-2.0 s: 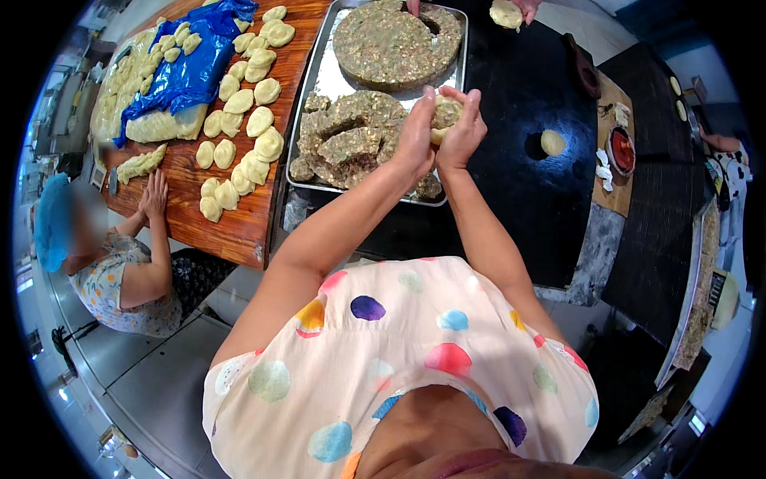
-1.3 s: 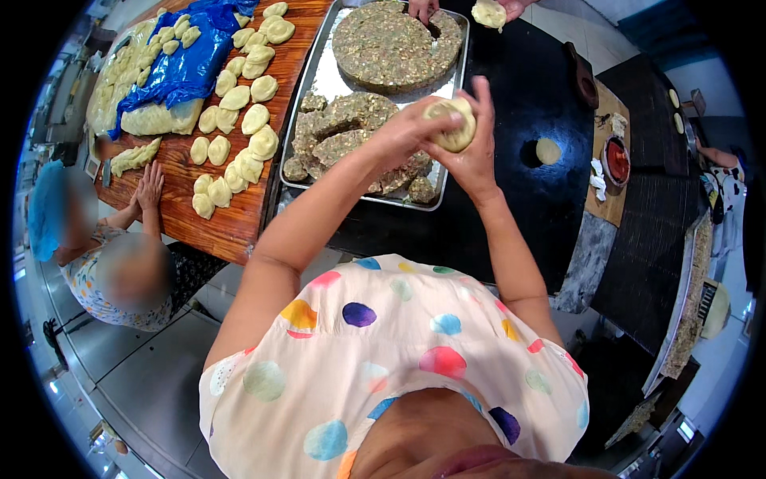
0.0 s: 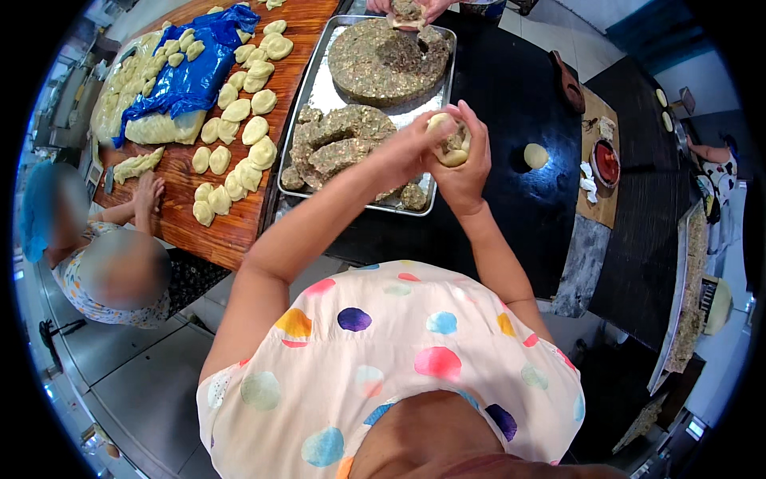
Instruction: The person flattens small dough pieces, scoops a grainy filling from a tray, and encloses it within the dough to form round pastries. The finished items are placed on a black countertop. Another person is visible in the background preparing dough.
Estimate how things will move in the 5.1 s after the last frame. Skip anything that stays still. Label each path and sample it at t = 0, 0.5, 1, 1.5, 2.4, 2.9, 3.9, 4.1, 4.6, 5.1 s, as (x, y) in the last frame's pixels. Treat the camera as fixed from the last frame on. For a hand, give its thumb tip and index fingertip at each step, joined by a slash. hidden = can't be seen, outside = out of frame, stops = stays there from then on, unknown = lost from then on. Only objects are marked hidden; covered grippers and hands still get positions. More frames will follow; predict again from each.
filled dough ball: (450, 140) (443, 144) (452, 153) (442, 144) (428, 144) (427, 147) (472, 167) (462, 174) (533, 132) (511, 129)
left hand: (447, 116)/(451, 111) (439, 118)/(456, 124) (452, 124)/(459, 131) (409, 67)/(443, 86) (412, 95)/(447, 117) (422, 107)/(447, 117) (460, 122)/(490, 143) (464, 139)/(478, 152) (398, 155)/(409, 165) (211, 206)/(197, 205)
right hand: (425, 152)/(458, 103) (423, 153)/(461, 101) (436, 145)/(450, 107) (437, 134)/(447, 110) (406, 142)/(426, 115) (434, 134)/(440, 110) (486, 156)/(484, 146) (488, 165)/(479, 155) (554, 130)/(542, 121) (273, 175)/(267, 165)

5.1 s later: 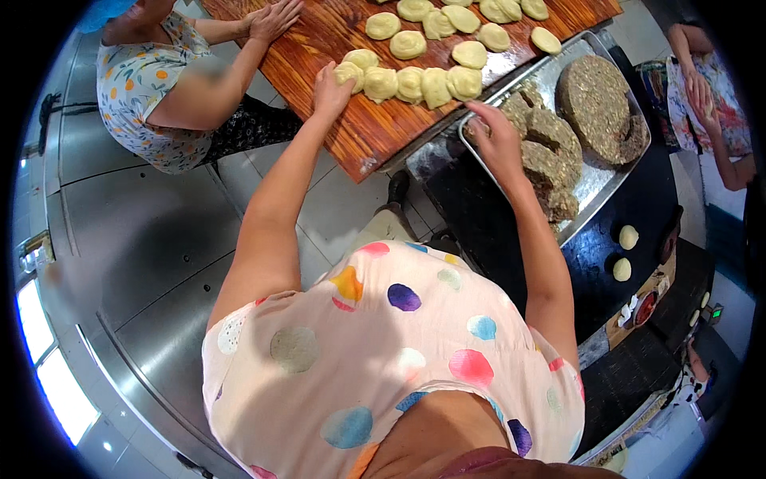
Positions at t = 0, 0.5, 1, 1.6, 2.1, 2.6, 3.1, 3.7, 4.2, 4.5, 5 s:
round yellow dough piece: (379, 83) (377, 84) (383, 116) (535, 288) (528, 290) (532, 287) (536, 284) (532, 285) (546, 249) (514, 195) (488, 164)
round yellow dough piece: (347, 78) (349, 85) (342, 105) (514, 249) stops
chunk of grainy filling: hidden hidden hidden hidden hidden hidden hidden hidden (578, 160) (559, 135) (546, 129)
left hand: (355, 78)/(335, 64) (358, 97)/(340, 75) (349, 107)/(346, 103) (502, 251)/(510, 234) (490, 224)/(488, 213) (478, 217)/(475, 209) (480, 216)/(477, 213) (503, 240)/(500, 239) (551, 233)/(550, 240) (518, 190)/(515, 183) (490, 156)/(491, 153)
right hand: (477, 122)/(477, 106) (378, 88)/(393, 71) (382, 130)/(396, 112) (552, 287)/(554, 291) (549, 271)/(567, 275) (563, 265)/(578, 273) (558, 283)/(571, 293) (545, 285)/(546, 288) (557, 268)/(565, 261) (562, 157)/(576, 131) (554, 143)/(558, 128)

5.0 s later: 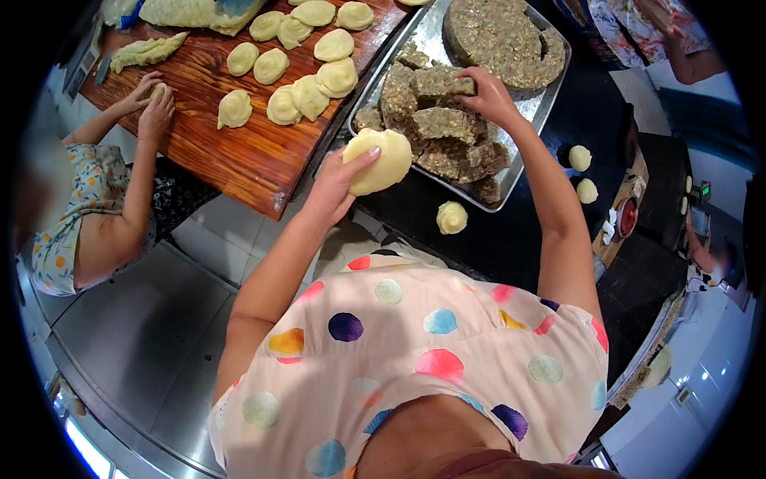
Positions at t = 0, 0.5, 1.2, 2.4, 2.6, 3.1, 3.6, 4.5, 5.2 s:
round yellow dough piece: (378, 160) (462, 126) (500, 121) (485, 122) (523, 120) (528, 133) (534, 148) (539, 164) (556, 194)
chunk of grainy filling: (444, 83) (475, 133) (505, 115) (526, 120) (529, 120) hidden hidden hidden (563, 200)
left hand: (377, 150)/(383, 142) (455, 94)/(477, 99) (501, 93)/(503, 90) (493, 75)/(499, 94) (506, 63)/(524, 91) (517, 91)/(527, 98) (536, 114)/(539, 111) (555, 138)/(556, 138) (572, 169)/(564, 171)
right hand: (459, 94)/(459, 75) (471, 124)/(475, 102) (547, 113)/(511, 90) (517, 101)/(504, 95) (558, 117)/(542, 100) (540, 116)/(533, 106) (547, 132)/(550, 120) (565, 151)/(568, 132) (525, 199)/(595, 168)

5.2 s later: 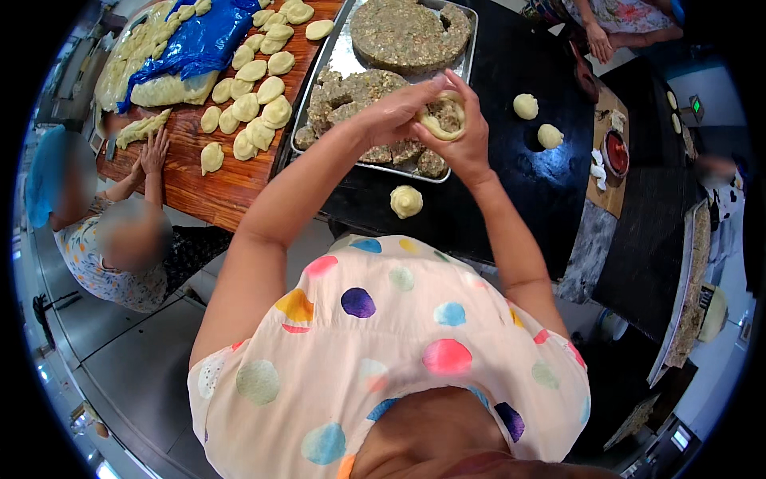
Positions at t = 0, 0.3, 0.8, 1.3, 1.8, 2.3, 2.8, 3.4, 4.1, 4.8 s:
round yellow dough piece: (444, 116) (446, 125) (463, 130) (451, 122) (444, 121) (452, 126) (451, 129) (441, 142) (446, 162) (487, 173)
chunk of grainy filling: (446, 115) (449, 124) (473, 126) (469, 115) (459, 118) (461, 130) hidden hidden hidden hidden
left hand: (440, 85)/(454, 99) (459, 122)/(464, 110) (464, 104)/(473, 100) (409, 53)/(452, 76) (421, 67)/(463, 87) (428, 73)/(480, 96) (439, 83)/(475, 97) (433, 99)/(455, 109) (443, 115)/(469, 137) (429, 164)/(435, 177)
right hand: (414, 133)/(457, 70) (420, 142)/(453, 74) (458, 111)/(465, 86) (444, 106)/(450, 97) (436, 111)/(445, 100) (431, 120)/(453, 112) (443, 109)/(458, 103) (444, 127)/(446, 110) (436, 156)/(454, 118) (517, 151)/(497, 149)

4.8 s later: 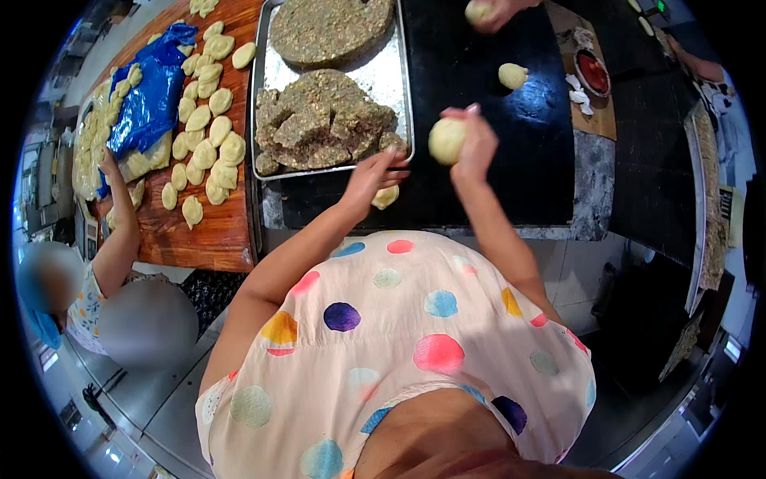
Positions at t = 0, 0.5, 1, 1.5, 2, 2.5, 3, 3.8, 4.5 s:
round yellow dough piece: (449, 141) (485, 75) stops
round yellow dough piece: (385, 195) (388, 194) (472, 176) (462, 180) (471, 175) (468, 175) (479, 176) (240, 175) (251, 135)
chunk of grainy filling: hidden hidden hidden hidden hidden hidden hidden (273, 111) (256, 104)
left hand: (387, 150)/(400, 159) (385, 184)/(380, 192) (453, 188)/(450, 193) (417, 180)/(422, 186) (411, 179)/(417, 186) (414, 185)/(420, 192) (404, 176)/(412, 184) (228, 168)/(241, 159) (234, 123)/(253, 110)
right hand: (474, 108)/(452, 112) (493, 107)/(498, 99) (485, 153)/(488, 144) (457, 150)/(477, 132) (458, 136)/(479, 118) (474, 162)/(491, 144) (484, 171)/(495, 166) (290, 114)/(263, 100) (257, 122)/(248, 94)

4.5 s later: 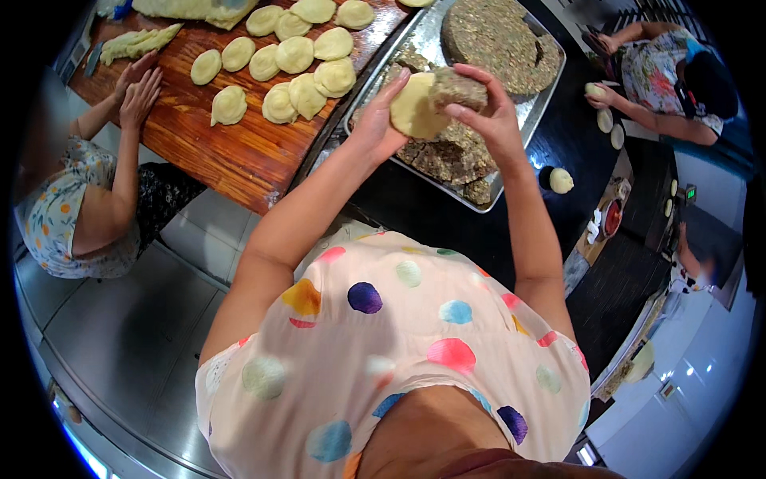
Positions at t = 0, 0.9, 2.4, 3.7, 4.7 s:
round yellow dough piece: (419, 107) (525, 157) (518, 141) (521, 136) (516, 140)
chunk of grainy filling: (458, 91) (524, 166) (514, 145) (520, 134) (517, 136)
left hand: (406, 74)/(427, 77) (532, 152)/(535, 145) (524, 119)/(527, 123) (523, 89)/(524, 108) (517, 104)/(522, 113)
right hand: (447, 109)/(454, 70) (552, 156)/(544, 137) (535, 128)/(533, 118) (563, 138)/(553, 112) (564, 139)/(542, 115)

